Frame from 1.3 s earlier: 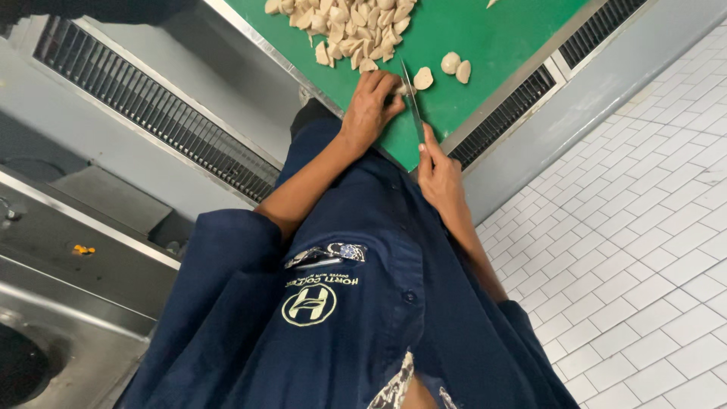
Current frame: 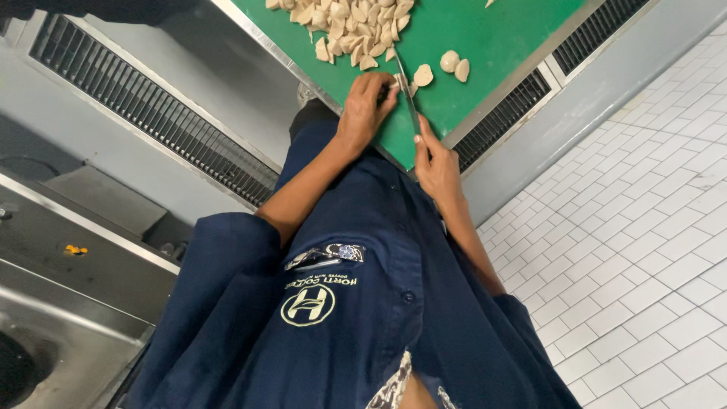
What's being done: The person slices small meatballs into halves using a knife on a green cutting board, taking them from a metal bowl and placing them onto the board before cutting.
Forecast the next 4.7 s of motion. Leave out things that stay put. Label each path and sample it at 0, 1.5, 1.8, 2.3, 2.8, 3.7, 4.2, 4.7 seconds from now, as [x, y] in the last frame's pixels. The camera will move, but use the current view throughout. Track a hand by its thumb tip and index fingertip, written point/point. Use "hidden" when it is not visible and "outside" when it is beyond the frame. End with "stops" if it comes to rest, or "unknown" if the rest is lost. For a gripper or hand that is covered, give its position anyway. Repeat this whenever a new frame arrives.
kitchen knife with wooden handle: [417, 125] [435, 139] [431, 137] [430, 130] [435, 103] [446, 55] [439, 49] [458, 103]
beige meatball half: [399, 82] [392, 37] [392, 37] [392, 37] [392, 37] hidden hidden hidden
beige meatball half: [423, 75] [414, 74] [415, 74] [415, 71] [431, 48] [430, 8] outside outside
left hand: [396, 90]/[391, 79] [408, 81]/[408, 62] [409, 82]/[412, 66] [409, 81]/[409, 66] [425, 58]/[424, 45] unknown
right hand: [419, 138]/[420, 114] [434, 149]/[440, 129] [433, 153]/[436, 131] [430, 142]/[434, 119] [433, 114]/[438, 90] [447, 59]/[452, 37] [438, 57]/[442, 29] [458, 103]/[461, 84]

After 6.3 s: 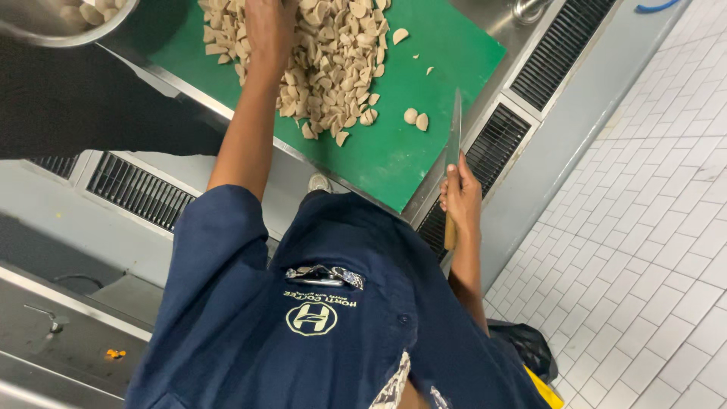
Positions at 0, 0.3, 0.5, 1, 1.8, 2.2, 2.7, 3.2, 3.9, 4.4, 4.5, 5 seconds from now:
kitchen knife with wooden handle: [453, 161] [452, 159] [449, 157] [422, 161] [420, 154] [418, 147] [411, 138] [415, 144] [413, 133] [447, 155] [453, 166] [458, 161]
beige meatball half: [410, 116] [410, 116] [405, 108] [399, 115] [400, 113] [394, 112] [394, 112] [393, 112] hidden hidden hidden hidden
beige meatball half: [423, 122] [423, 122] [423, 122] [423, 122] [423, 122] [423, 122] [423, 122] [423, 122] [423, 122] [423, 122] [415, 87] [401, 122]
left hand: outside [328, 13]/[320, 1] [404, 118]/[410, 99] [396, 125]/[395, 111] [401, 123]/[396, 108] [395, 119]/[389, 106] [393, 117]/[391, 105] [395, 115]/[389, 107] [395, 103]/[394, 90] [411, 83]/[411, 70] [418, 104]/[416, 95] [405, 133]/[402, 121]
right hand: [450, 166]/[456, 146] [450, 162]/[457, 144] [447, 161]/[452, 141] [422, 167]/[423, 148] [420, 163]/[417, 142] [419, 157]/[416, 138] [412, 147]/[413, 127] [417, 157]/[416, 137] [414, 143]/[410, 126] [456, 170]/[446, 148] [463, 180]/[453, 160] [459, 163]/[460, 149]

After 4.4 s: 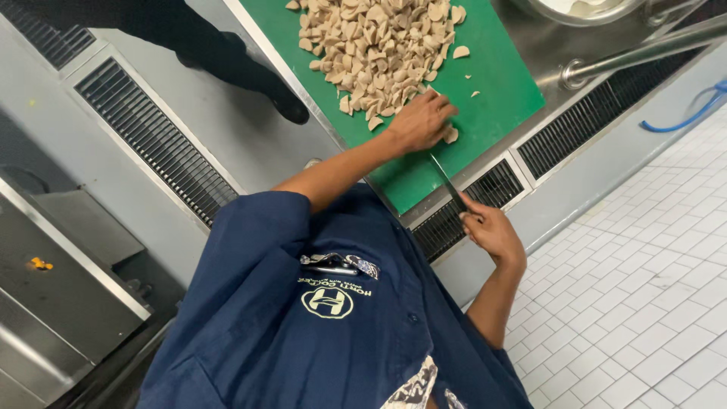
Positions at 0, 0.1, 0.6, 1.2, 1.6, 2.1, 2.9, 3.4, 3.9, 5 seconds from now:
kitchen knife with wooden handle: [458, 200] [461, 212] [466, 209] [424, 169] [435, 148] [428, 189] [426, 158] [420, 160] [426, 169] [424, 176]
beige meatball half: [451, 135] [449, 129] [426, 160] [385, 149] [406, 148] [421, 139] [419, 132] [416, 133] [418, 131] [422, 125]
left hand: [445, 121]/[449, 109] [444, 142]/[445, 133] [426, 168]/[425, 155] [384, 156]/[378, 146] [404, 155]/[405, 142] [416, 144]/[419, 132] [414, 141]/[417, 127] [412, 139]/[414, 126] [416, 137]/[418, 123] [420, 123]/[418, 114]
right hand: [463, 217]/[459, 193] [466, 229]/[462, 207] [467, 212]/[471, 198] [422, 173]/[426, 155] [433, 155]/[441, 140] [427, 193]/[433, 183] [425, 170]/[431, 144] [417, 177]/[423, 150] [424, 188]/[429, 161] [422, 181]/[430, 156]

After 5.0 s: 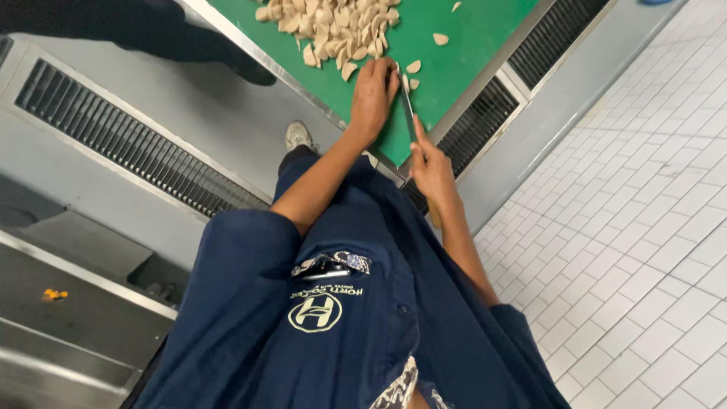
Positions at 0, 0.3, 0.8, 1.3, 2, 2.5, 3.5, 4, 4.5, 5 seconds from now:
kitchen knife with wooden handle: [413, 136] [432, 130] [433, 115] [380, 83] [421, 100] [409, 128] [399, 126] [391, 114] [393, 129] [365, 140]
round beige meatball: hidden hidden hidden hidden hidden [270, 23] [386, 67] [382, 65] [352, 41] [352, 41]
left hand: [398, 76]/[394, 66] [423, 101]/[425, 94] [378, 59]/[380, 44] outside outside [307, 37]/[312, 2] [383, 77]/[382, 61] [384, 72]/[377, 54] [352, 103]/[358, 72] [339, 100]/[331, 84]
right hand: [413, 143]/[416, 112] [429, 145]/[423, 122] [425, 108]/[444, 84] [371, 82]/[384, 48] [414, 97]/[444, 71] [400, 135]/[422, 112] [401, 132]/[406, 110] [392, 120]/[393, 98] [393, 139]/[399, 118] [369, 151]/[369, 131]

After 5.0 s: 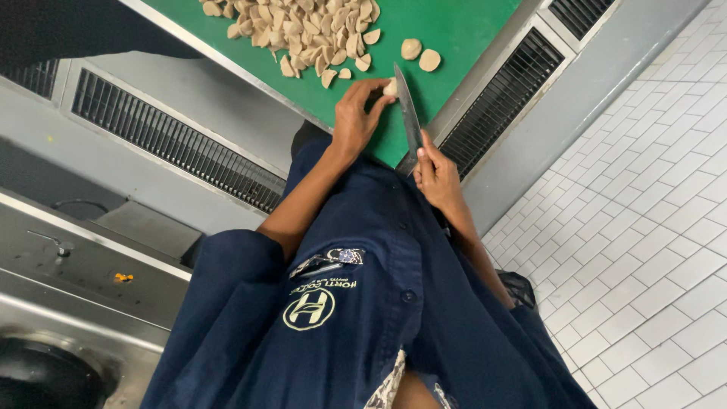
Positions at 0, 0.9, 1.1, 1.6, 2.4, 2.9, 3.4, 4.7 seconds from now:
kitchen knife with wooden handle: [416, 139] [426, 118] [422, 130] [413, 144] [408, 137] [412, 143] [400, 124] [398, 120]
round beige meatball: [392, 89] [375, 84] [379, 87] [382, 92] [384, 91] [384, 92] [385, 86] [387, 83]
right hand: [420, 150]/[420, 128] [428, 127]/[431, 103] [421, 140]/[423, 115] [415, 152]/[414, 131] [411, 145]/[408, 120] [416, 155]/[413, 130] [405, 148]/[402, 116] [404, 143]/[400, 114]

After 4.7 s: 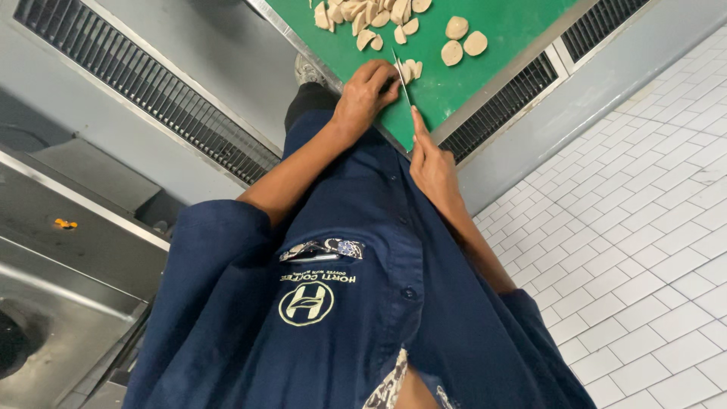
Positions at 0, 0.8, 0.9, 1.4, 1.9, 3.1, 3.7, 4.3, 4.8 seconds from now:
kitchen knife with wooden handle: [413, 114] [418, 125] [418, 126] [407, 104] [414, 128] [434, 122] [457, 132] [435, 146] [435, 150]
round beige meatball: [404, 73] [398, 68] [398, 69] [396, 59] [396, 59] hidden hidden hidden hidden
beige meatball half: [452, 52] [452, 52] [452, 52] [452, 52] [452, 52] [452, 52] [452, 52] [413, 82] [412, 86]
left hand: [397, 85]/[395, 73] [393, 77]/[388, 69] [394, 77]/[389, 69] [390, 74]/[386, 67] [388, 66]/[384, 57] [421, 71]/[424, 35] [381, 34]/outside [412, 88]/[411, 59] [407, 100]/[407, 84]
right hand: [417, 138]/[417, 107] [423, 142]/[421, 112] [423, 143]/[419, 114] [408, 128]/[408, 93] [418, 142]/[418, 109] [439, 124]/[444, 94] [465, 135]/[468, 107] [436, 157]/[441, 128] [438, 161]/[440, 132]

